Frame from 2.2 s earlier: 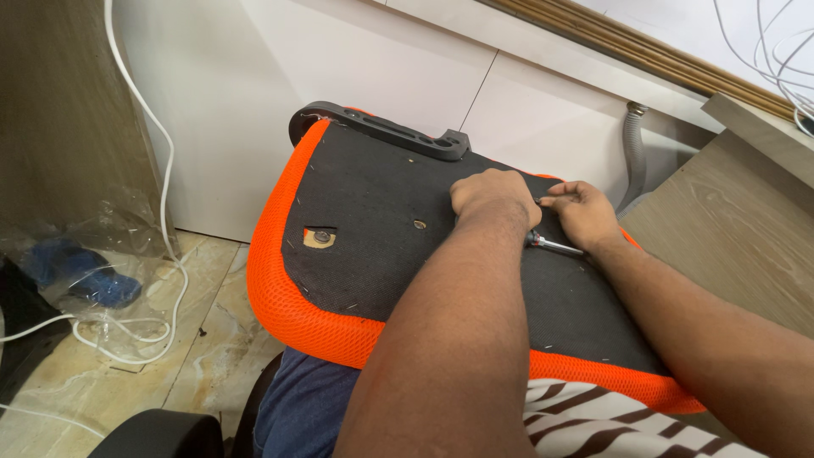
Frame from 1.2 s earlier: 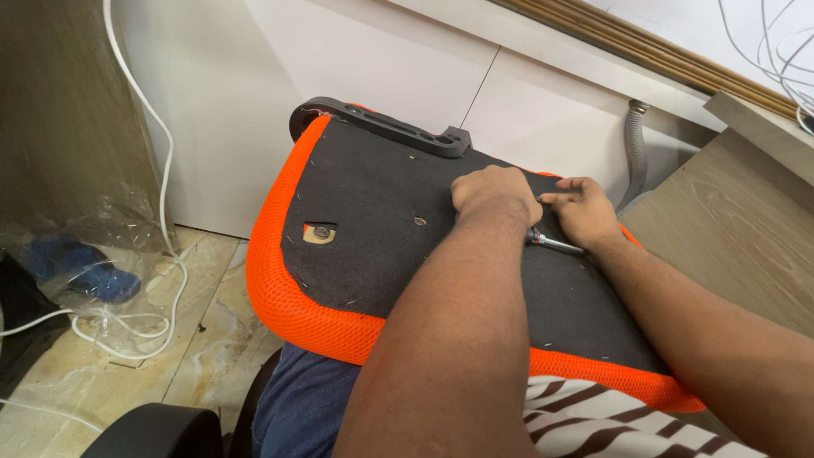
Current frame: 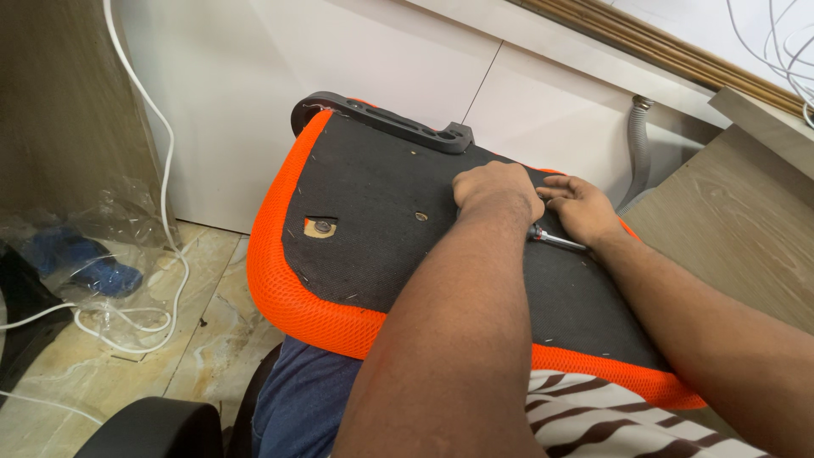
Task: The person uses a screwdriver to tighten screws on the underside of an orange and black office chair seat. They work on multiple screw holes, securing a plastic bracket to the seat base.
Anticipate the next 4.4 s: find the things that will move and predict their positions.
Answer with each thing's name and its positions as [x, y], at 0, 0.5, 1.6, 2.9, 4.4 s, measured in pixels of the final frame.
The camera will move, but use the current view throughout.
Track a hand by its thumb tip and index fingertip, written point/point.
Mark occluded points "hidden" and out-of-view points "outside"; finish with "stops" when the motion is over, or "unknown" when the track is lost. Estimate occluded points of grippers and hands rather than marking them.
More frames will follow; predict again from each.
red and black screwdriver: [542, 235] [542, 235] [542, 235] [542, 235] [522, 221]
left hand: [521, 206]/[508, 211] [522, 206]/[508, 208] [522, 206]/[508, 210] [520, 205]/[506, 209] [487, 171]/[478, 178]
right hand: [552, 203]/[547, 182] [556, 199]/[557, 191] [561, 201]/[562, 192] [549, 195]/[546, 176] [515, 200]/[526, 226]

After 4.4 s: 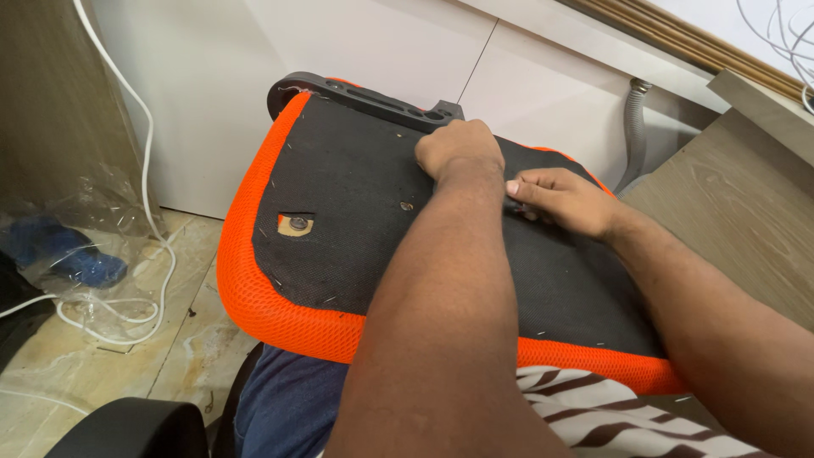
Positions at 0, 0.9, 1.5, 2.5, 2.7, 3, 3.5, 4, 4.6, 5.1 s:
red and black screwdriver: [519, 207] [600, 128] [587, 116] [579, 109] [582, 112] [580, 113] [585, 115] [588, 121] [594, 120] [597, 119]
left hand: [484, 156]/[474, 164] [489, 190]/[487, 185] [486, 188]/[484, 188] [485, 187]/[485, 191] [484, 189]/[486, 197] [484, 189]/[485, 199] [486, 190]/[484, 202] [488, 185]/[487, 178] [448, 150]/[451, 147] [423, 137]/[420, 129]
right hand: [512, 186]/[523, 213] [565, 141]/[562, 147] [549, 145]/[546, 140] [535, 155]/[534, 159] [538, 156]/[538, 162] [543, 153]/[532, 149] [543, 154]/[537, 155] [543, 156]/[542, 156] [549, 158]/[547, 157] [551, 157]/[549, 156]

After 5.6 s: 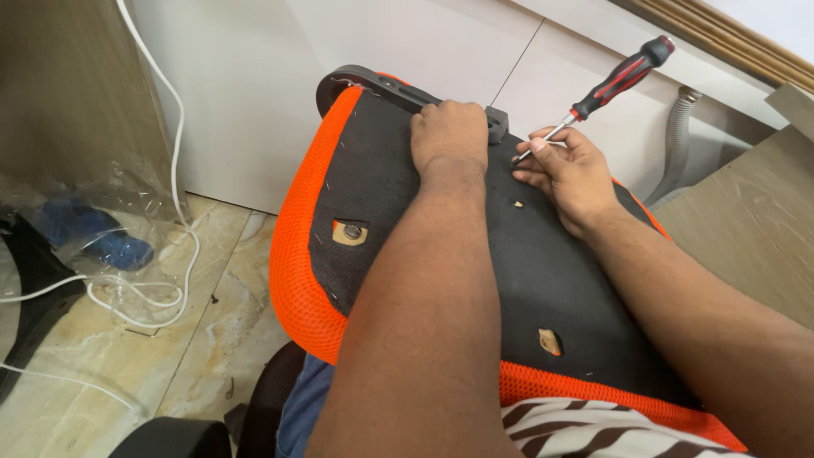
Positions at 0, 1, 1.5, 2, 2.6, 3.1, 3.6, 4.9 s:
red and black screwdriver: [594, 100] [581, 87] [581, 94] [586, 94] [591, 90] [596, 88] [598, 67] [569, 53]
orange and black chair seat with armrest: [486, 254] [500, 261] [500, 260] [500, 261] [500, 258] [503, 255] [507, 256] [511, 258]
left hand: [466, 139]/[465, 137] [488, 144]/[486, 137] [480, 137]/[477, 116] [475, 129]/[477, 109] [481, 131]/[482, 118] [480, 137]/[482, 133] [490, 137]/[480, 133] [510, 145]/[488, 140]
right hand: [539, 141]/[534, 138] [520, 136]/[518, 131] [525, 138]/[521, 133] [527, 139]/[523, 134] [530, 134]/[526, 129] [531, 132]/[528, 128] [538, 91]/[533, 91] [512, 107]/[510, 103]

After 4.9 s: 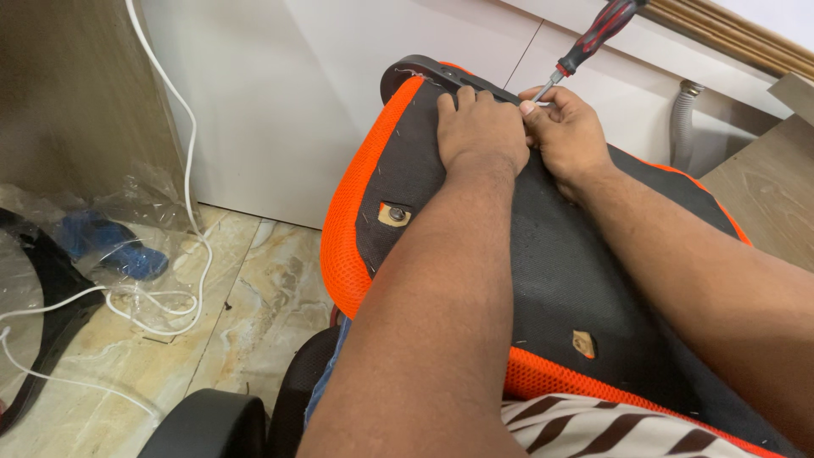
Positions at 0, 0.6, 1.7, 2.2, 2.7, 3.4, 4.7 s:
red and black screwdriver: [579, 53] [563, 54] [555, 52] [557, 52] [566, 50] stops
left hand: [524, 142]/[502, 139] [513, 143]/[504, 132] stops
right hand: [525, 106]/[522, 103] [521, 98]/[514, 89] [519, 100]/[516, 99] [515, 99]/[511, 95] [521, 101]/[511, 93] [518, 105]/[511, 98] [521, 101]/[519, 102]

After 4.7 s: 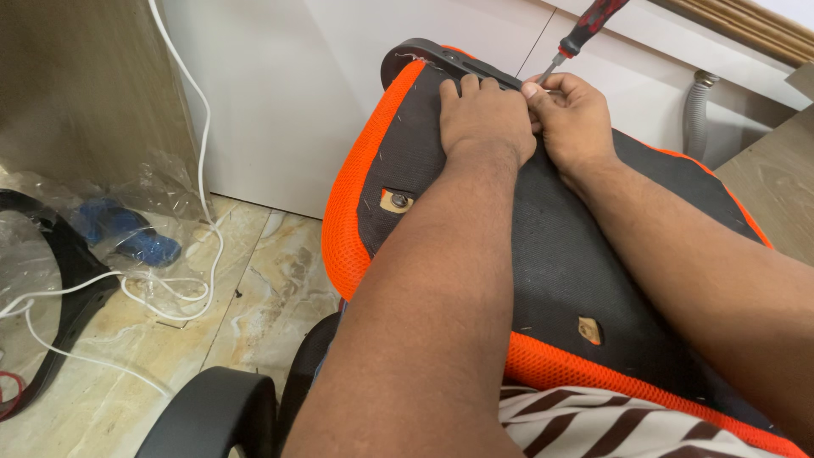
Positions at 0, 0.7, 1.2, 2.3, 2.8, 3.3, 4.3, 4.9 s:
red and black screwdriver: [577, 38] [578, 41] [579, 45] [578, 43] [585, 45] [581, 44] [591, 49] [591, 51]

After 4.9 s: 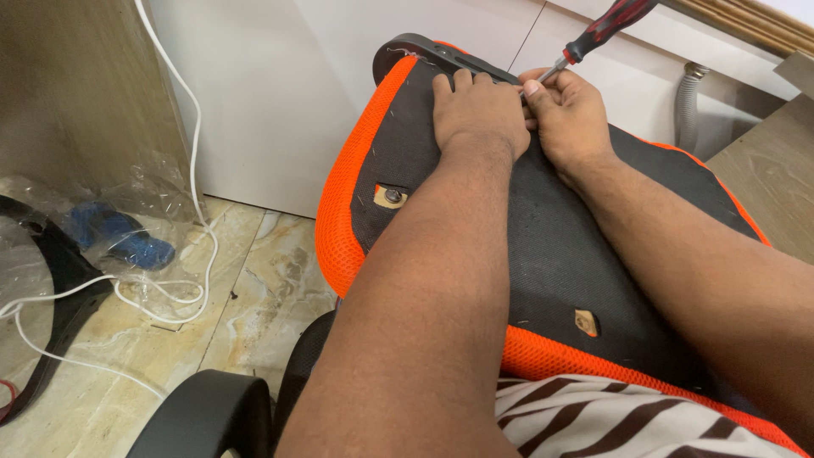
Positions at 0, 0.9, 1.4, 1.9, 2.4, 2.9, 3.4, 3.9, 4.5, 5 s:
red and black screwdriver: [586, 43] [628, 66] [625, 62] [621, 68] [614, 66] [606, 65] [617, 68] stops
left hand: [512, 126]/[501, 117] [506, 126]/[495, 125] [503, 129]/[494, 126] [505, 124]/[495, 119] [507, 126]/[492, 105] [504, 133]/[488, 127] [509, 130]/[496, 123] [511, 128]/[497, 121] [508, 127]/[492, 102] [508, 136]/[495, 129]
right hand: [528, 82]/[522, 81] [570, 80]/[560, 89] [560, 87]/[554, 96] [561, 84]/[552, 99] [556, 91]/[547, 103] [545, 92]/[540, 100] [554, 90]/[548, 97] [555, 91]/[549, 99] stops

